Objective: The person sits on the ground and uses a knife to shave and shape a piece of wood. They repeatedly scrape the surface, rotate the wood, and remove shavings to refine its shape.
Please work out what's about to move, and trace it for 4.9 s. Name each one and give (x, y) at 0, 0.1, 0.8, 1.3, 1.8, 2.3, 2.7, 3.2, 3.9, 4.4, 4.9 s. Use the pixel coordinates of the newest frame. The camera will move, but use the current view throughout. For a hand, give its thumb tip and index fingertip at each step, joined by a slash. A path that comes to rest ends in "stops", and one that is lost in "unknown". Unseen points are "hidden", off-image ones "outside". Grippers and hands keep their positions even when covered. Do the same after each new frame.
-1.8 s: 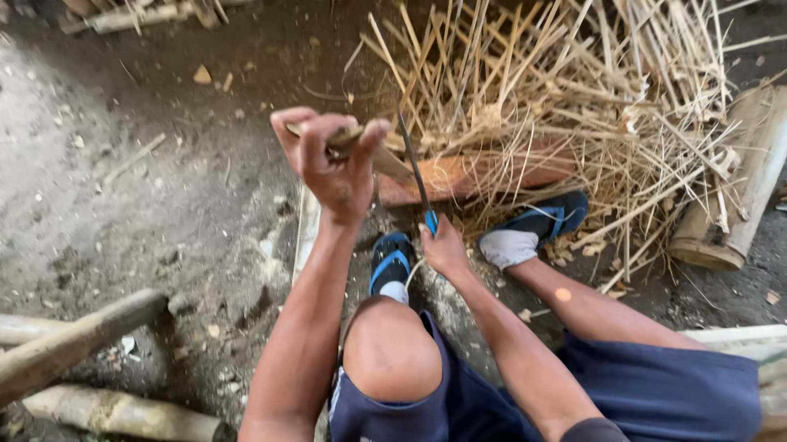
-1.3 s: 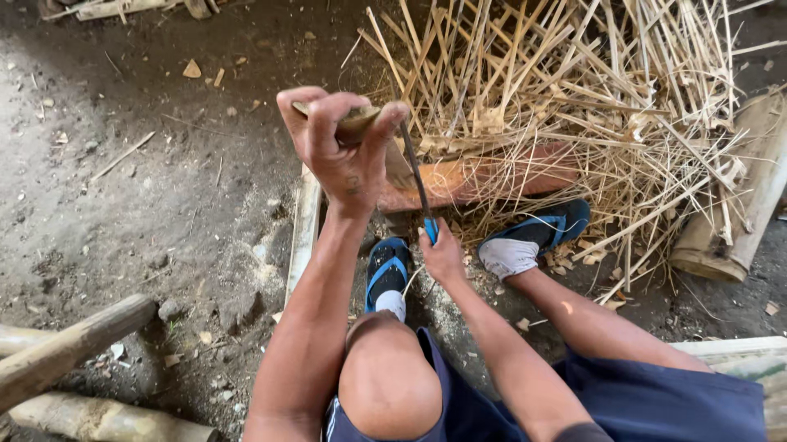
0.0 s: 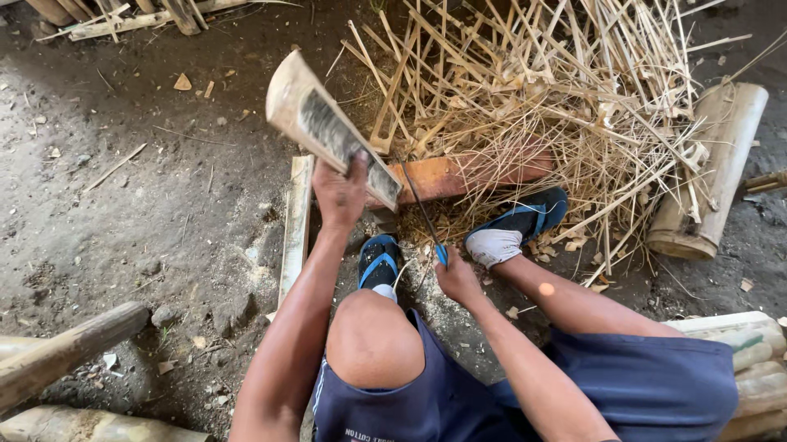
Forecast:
machete with blue handle: (422, 209) (420, 204) (354, 137) (372, 148) (410, 197) (398, 177) (385, 180) (400, 182) (412, 192) (424, 221) (415, 209)
split bamboo slat with dark inner face: (334, 135) (331, 144) (332, 145) (339, 162) (345, 175) (332, 155) (326, 153) (337, 141) (328, 139) (355, 148) (349, 257)
left hand: (361, 155)/(354, 145) (330, 133)/(328, 115) (291, 117)/(305, 100) (309, 146)/(335, 137) (304, 159)/(332, 149) (353, 142)/(299, 110) (351, 134)/(301, 106) (373, 126)/(290, 99) (341, 108)/(247, 108) (373, 170)/(325, 123) (367, 227)/(359, 209)
right hand: (438, 261)/(450, 242) (433, 257)/(443, 242) (394, 237)/(402, 222) (421, 253)/(428, 244) (426, 248)/(436, 243) (420, 247)/(429, 246) (407, 237)/(418, 235) (415, 237)/(424, 237) (412, 237)/(415, 239) (425, 265)/(431, 267) (424, 258)/(432, 250)

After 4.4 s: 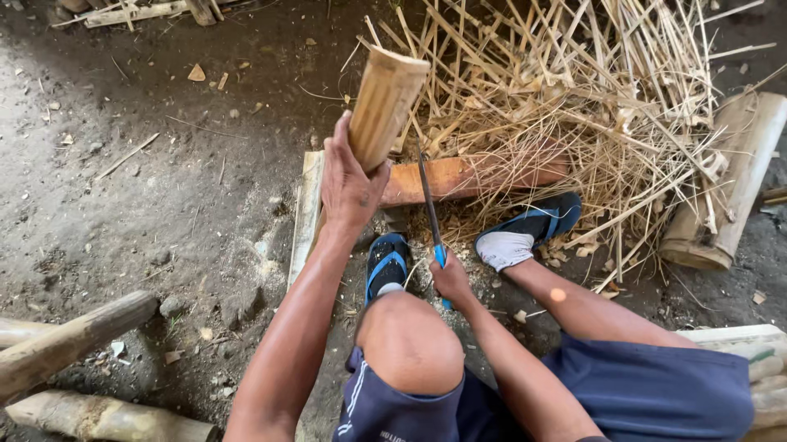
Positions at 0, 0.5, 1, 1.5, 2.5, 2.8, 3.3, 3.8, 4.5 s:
machete with blue handle: (432, 215) (423, 202) (389, 140) (375, 137) (397, 176) (372, 154) (377, 160) (395, 183) (413, 147)
split bamboo slat with dark inner face: (369, 141) (356, 250) (346, 293) (355, 299) (274, 243) (258, 209) (259, 204) (268, 217) (361, 264)
left hand: (385, 164)/(340, 115) (375, 220)/(367, 201) (365, 207)/(381, 219) (376, 208)/(387, 220) (343, 208)/(333, 214) (345, 184)/(340, 194) (349, 185)/(342, 195) (353, 190)/(347, 196) (382, 247)/(374, 217)
right hand: (431, 259)/(437, 261) (431, 253)/(439, 245) (406, 215)/(414, 198) (401, 213)/(410, 200) (415, 228)/(423, 217) (404, 217)/(412, 207) (405, 212)/(415, 205) (416, 217)/(425, 210) (418, 217)/(426, 213)

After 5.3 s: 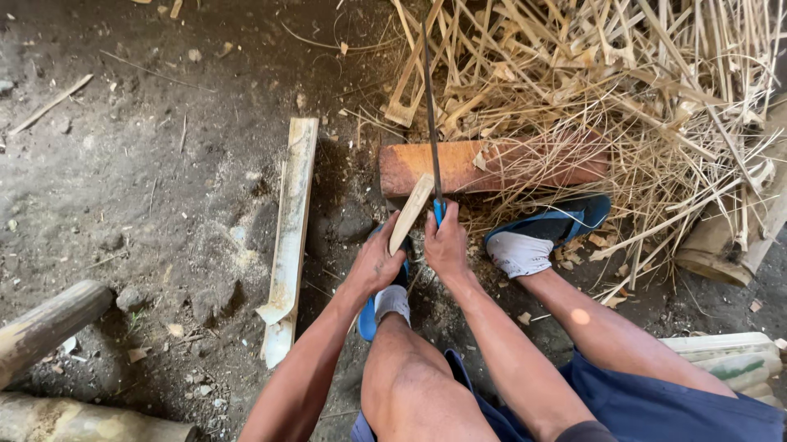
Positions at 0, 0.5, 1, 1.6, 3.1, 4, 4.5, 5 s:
machete with blue handle: (432, 129) (428, 116) (421, 156) (414, 154) (403, 141) (412, 130) (433, 105) (422, 151)
split bamboo slat with dark inner face: (375, 268) (373, 258) (375, 266) (359, 254) (276, 178) (278, 188) (293, 190) (301, 229)
left hand: (399, 249)/(394, 207) (398, 244)/(394, 201) (397, 245)/(393, 203) (384, 252)/(387, 206) (334, 177)/(381, 161) (337, 184)/(384, 162) (346, 182)/(386, 154) (356, 195)/(389, 160)
right hand: (430, 213)/(440, 205) (435, 202)/(447, 203) (438, 217)/(446, 203) (443, 211)/(454, 207) (450, 194)/(465, 188) (451, 188)/(464, 184) (460, 178)/(469, 183) (436, 189)/(441, 184)

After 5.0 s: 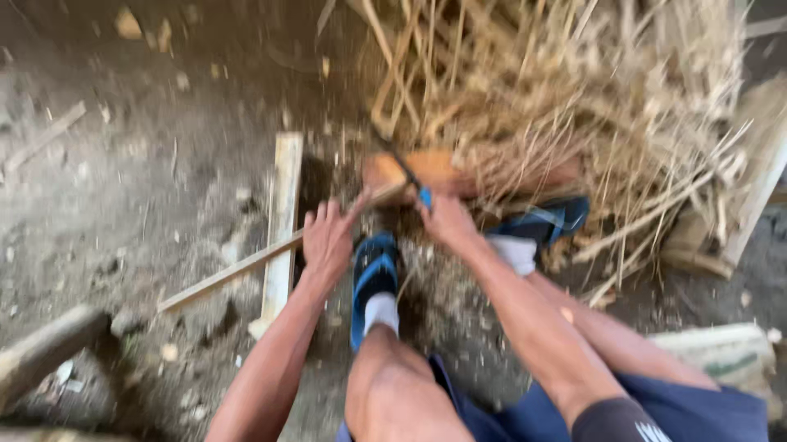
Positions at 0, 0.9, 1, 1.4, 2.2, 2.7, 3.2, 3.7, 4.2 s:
machete with blue handle: (401, 163) (404, 168) (405, 166) (399, 162) (397, 185) (394, 182) (395, 178) (417, 181) (418, 186)
split bamboo slat with dark inner face: (285, 246) (344, 252) (352, 255) (362, 261) (361, 271) (361, 276) (361, 272) (340, 248) (338, 119)
left hand: (338, 209)/(368, 174) (382, 244)/(359, 193) (382, 246)/(361, 198) (373, 244)/(370, 223) (378, 247)/(373, 227) (377, 248)/(374, 232) (377, 245)/(372, 229) (369, 251)/(335, 207) (379, 191)/(365, 138)
right hand: (416, 199)/(421, 193) (420, 237)/(427, 233) (422, 239)/(429, 237) (412, 230)/(421, 222) (407, 222)/(417, 215) (406, 228)/(416, 221) (408, 226)/(419, 219) (423, 242)/(433, 241) (426, 245)/(437, 232)

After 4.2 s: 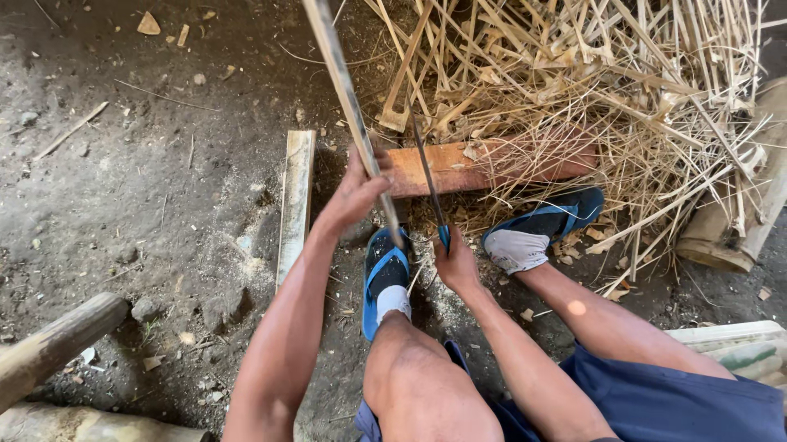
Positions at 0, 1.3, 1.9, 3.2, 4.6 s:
machete with blue handle: (429, 182) (407, 143) (415, 151) (407, 132) (400, 149)
split bamboo slat with dark inner face: (352, 113) (263, 125) (289, 213) (327, 264) (263, 173)
left hand: (391, 184)/(377, 133) (366, 176)/(351, 133) (383, 186)/(365, 157) (397, 198)/(371, 174) (350, 173)/(321, 170)
right hand: (437, 241)/(447, 228) (427, 207)/(437, 201) (430, 214)/(437, 208) (423, 200)/(434, 187) (440, 206)/(452, 205)

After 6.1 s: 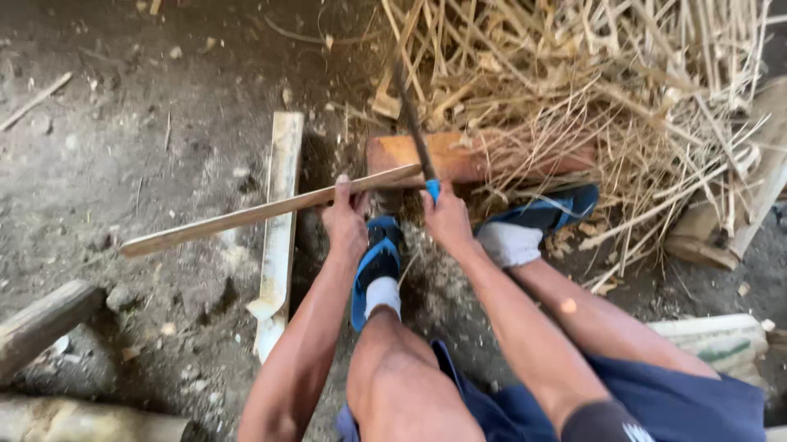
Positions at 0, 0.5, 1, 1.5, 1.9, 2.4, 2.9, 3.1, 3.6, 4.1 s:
machete with blue handle: (417, 135) (411, 143) (445, 116) (431, 120) (419, 122) (404, 126) (411, 150) (419, 155) (413, 123) (424, 123)
split bamboo slat with dark inner face: (277, 207) (316, 218) (365, 255) (373, 258) (368, 259) (358, 249) (343, 254) (347, 257) (358, 258) (366, 260)
left hand: (342, 180)/(342, 183) (365, 216)/(353, 193) (387, 243)/(379, 206) (393, 248)/(386, 212) (383, 251)/(377, 214) (372, 247)/(368, 207) (377, 250)/(367, 207) (379, 256)/(366, 211) (376, 253)/(369, 213) (385, 255)/(378, 219)
right hand: (424, 191)/(439, 187) (425, 209)/(433, 210) (435, 200)/(446, 199) (427, 199)/(439, 192) (425, 201)/(437, 198) (431, 195)/(440, 187) (423, 222)/(431, 226) (429, 216)/(435, 216) (420, 200)/(431, 202) (428, 202)/(438, 203)

